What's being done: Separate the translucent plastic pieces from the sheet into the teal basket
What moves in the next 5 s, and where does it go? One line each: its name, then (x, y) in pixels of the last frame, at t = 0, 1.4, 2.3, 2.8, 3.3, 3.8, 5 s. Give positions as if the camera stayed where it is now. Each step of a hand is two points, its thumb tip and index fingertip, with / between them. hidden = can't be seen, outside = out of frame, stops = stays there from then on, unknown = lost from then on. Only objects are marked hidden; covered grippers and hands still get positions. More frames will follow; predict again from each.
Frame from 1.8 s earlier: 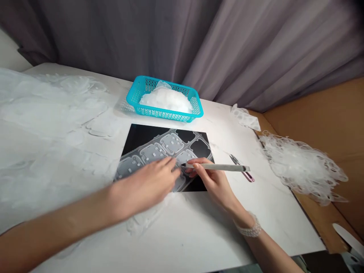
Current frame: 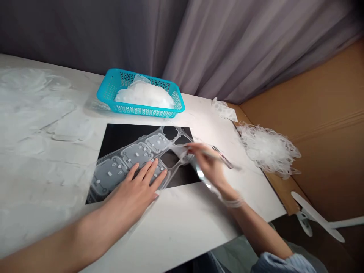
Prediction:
translucent molded plastic sheet: (134, 163) (128, 179) (128, 179) (128, 179) (128, 179) (128, 179) (134, 161)
white-handled craft knife: (216, 158) (203, 181) (203, 182) (221, 172) (242, 193) (240, 184) (301, 147)
translucent square plastic piece: (181, 154) (155, 168) (158, 163) (160, 166) (168, 174) (168, 182) hidden
left hand: (155, 189)/(165, 171) (170, 162)/(169, 168) (164, 162)/(169, 164) (174, 162)/(178, 162) (177, 169)/(182, 162) (176, 171)/(178, 161) (165, 171)/(169, 155)
right hand: (198, 150)/(191, 146) (174, 161)/(190, 166) (172, 161)/(191, 165) (195, 146)/(213, 156) (188, 167)/(217, 182) (187, 168)/(216, 176) (299, 133)/(311, 143)

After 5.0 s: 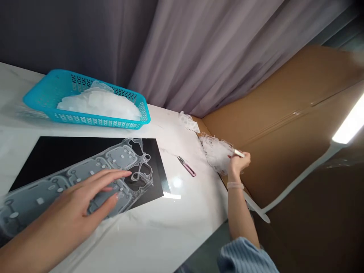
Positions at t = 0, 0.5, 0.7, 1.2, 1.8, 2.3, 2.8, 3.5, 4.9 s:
translucent molded plastic sheet: (74, 186) (87, 206) (86, 207) (93, 209) (83, 220) (82, 222) (83, 224) (92, 218) (66, 213)
white-handled craft knife: (238, 153) (160, 162) (157, 160) (162, 142) (139, 159) (137, 154) (134, 158) (122, 188) (148, 167)
translucent square plastic piece: (122, 157) (119, 159) (119, 158) (116, 159) (106, 156) (106, 156) (106, 156) (114, 153) (109, 155)
left hand: (120, 191)/(128, 171) (95, 162)/(105, 150) (93, 162)/(107, 153) (110, 186)/(118, 168) (106, 193)/(108, 173) (103, 199)/(108, 173) (103, 200)/(107, 174) (103, 198)/(108, 171) (113, 130)/(123, 148)
right hand: (236, 143)/(243, 150) (149, 157)/(160, 158) (144, 155)/(157, 153) (157, 135)/(157, 138) (108, 164)/(114, 163) (109, 161)/(111, 166) (109, 164)/(111, 171) (109, 172)/(100, 165) (109, 171)/(105, 167)

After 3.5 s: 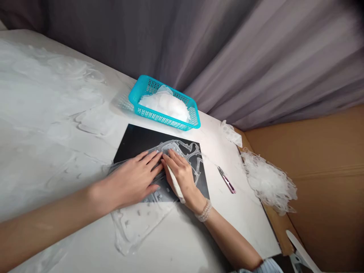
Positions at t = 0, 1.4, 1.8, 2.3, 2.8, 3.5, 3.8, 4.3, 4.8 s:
translucent molded plastic sheet: (152, 197) (150, 188) (157, 189) (161, 188) (164, 181) (171, 185) (167, 178) (185, 185) (185, 185)
white-handled craft knife: (174, 180) (214, 173) (229, 152) (217, 158) (220, 162) (219, 170) (219, 168) (239, 174) (249, 174)
translucent square plastic piece: (172, 149) (174, 150) (175, 155) (180, 157) (175, 148) (183, 161) (171, 142) (186, 151) (192, 152)
left hand: (159, 184)/(163, 162) (182, 131)/(182, 147) (183, 149)/(184, 148) (184, 152)/(182, 158) (179, 138)/(174, 140) (189, 160)/(185, 159) (178, 130)/(172, 131) (187, 139)/(188, 138) (189, 141)/(196, 136)
right hand: (166, 164)/(160, 156) (180, 165)/(175, 161) (212, 139)/(203, 145) (186, 142)/(202, 147) (201, 146)/(212, 151) (195, 146)/(209, 153) (202, 153)/(213, 160) (206, 152)/(219, 160) (209, 148)/(225, 157)

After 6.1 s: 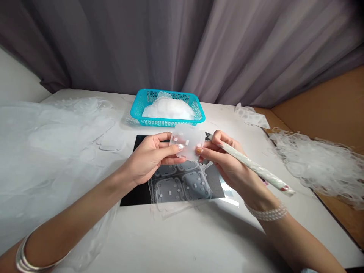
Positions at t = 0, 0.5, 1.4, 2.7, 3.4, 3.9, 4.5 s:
white-handled craft knife: (250, 164) (260, 164) (261, 172) (260, 165) (257, 160) (260, 157) (255, 160)
left hand: (185, 145)/(187, 141) (185, 143)/(186, 137) (190, 144)/(189, 138) (191, 145)/(189, 139) (177, 138)/(180, 124) (184, 144)/(181, 118) (186, 145)/(180, 118)
right hand: (197, 152)/(219, 149) (204, 150)/(221, 148) (199, 151)/(223, 150) (201, 152)/(221, 149) (210, 144)/(224, 145) (211, 138)/(226, 141) (204, 142)/(224, 144)

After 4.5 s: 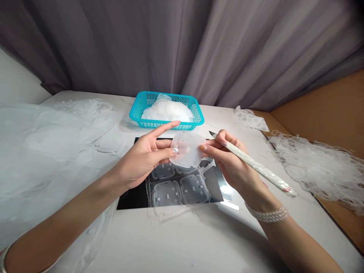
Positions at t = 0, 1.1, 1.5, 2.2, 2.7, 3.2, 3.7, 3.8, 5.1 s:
white-handled craft knife: (253, 164) (260, 172) (263, 176) (280, 173) (279, 173) (268, 171) (271, 173) (271, 172) (252, 165)
translucent square plastic piece: (188, 149) (187, 141) (181, 144) (185, 155) (186, 157) (186, 152) (187, 152) (186, 152) (186, 147)
left hand: (183, 148)/(178, 120) (172, 129)/(177, 125) (177, 144)/(179, 122) (183, 147)/(196, 142) (187, 154)/(200, 144) (186, 157)/(198, 147) (186, 154)/(197, 146) (186, 152)/(196, 145) (174, 143)/(177, 140)
right hand: (201, 145)/(222, 148) (204, 144)/(229, 151) (210, 144)/(234, 154) (207, 156)/(232, 157) (206, 156)/(229, 156) (204, 150)/(227, 154) (203, 150)/(226, 153) (203, 151)/(226, 152) (202, 147)/(220, 147)

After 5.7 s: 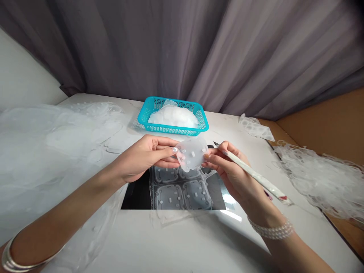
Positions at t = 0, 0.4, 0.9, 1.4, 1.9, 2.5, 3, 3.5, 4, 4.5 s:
white-handled craft knife: (253, 174) (253, 172) (251, 177) (253, 180) (282, 192) (268, 182) (264, 179) (265, 180) (272, 184) (272, 183)
translucent square plastic piece: (192, 153) (190, 153) (190, 155) (188, 157) (191, 167) (192, 173) (191, 174) (192, 171) (191, 166) (189, 159)
left hand: (180, 148)/(184, 146) (180, 146)/(182, 144) (178, 148)/(182, 145) (179, 147)/(183, 143) (176, 149)/(183, 147) (170, 152)/(172, 153) (170, 154)/(174, 155) (171, 152)/(174, 150) (169, 147)/(170, 149) (166, 142)/(166, 141)
right hand: (206, 154)/(224, 156) (206, 156)/(223, 156) (202, 155)/(220, 159) (200, 160)/(220, 161) (212, 174)/(232, 170) (215, 172)/(239, 169) (212, 171)/(234, 169) (213, 166)/(239, 170) (217, 167)/(245, 169) (215, 162)/(238, 165)

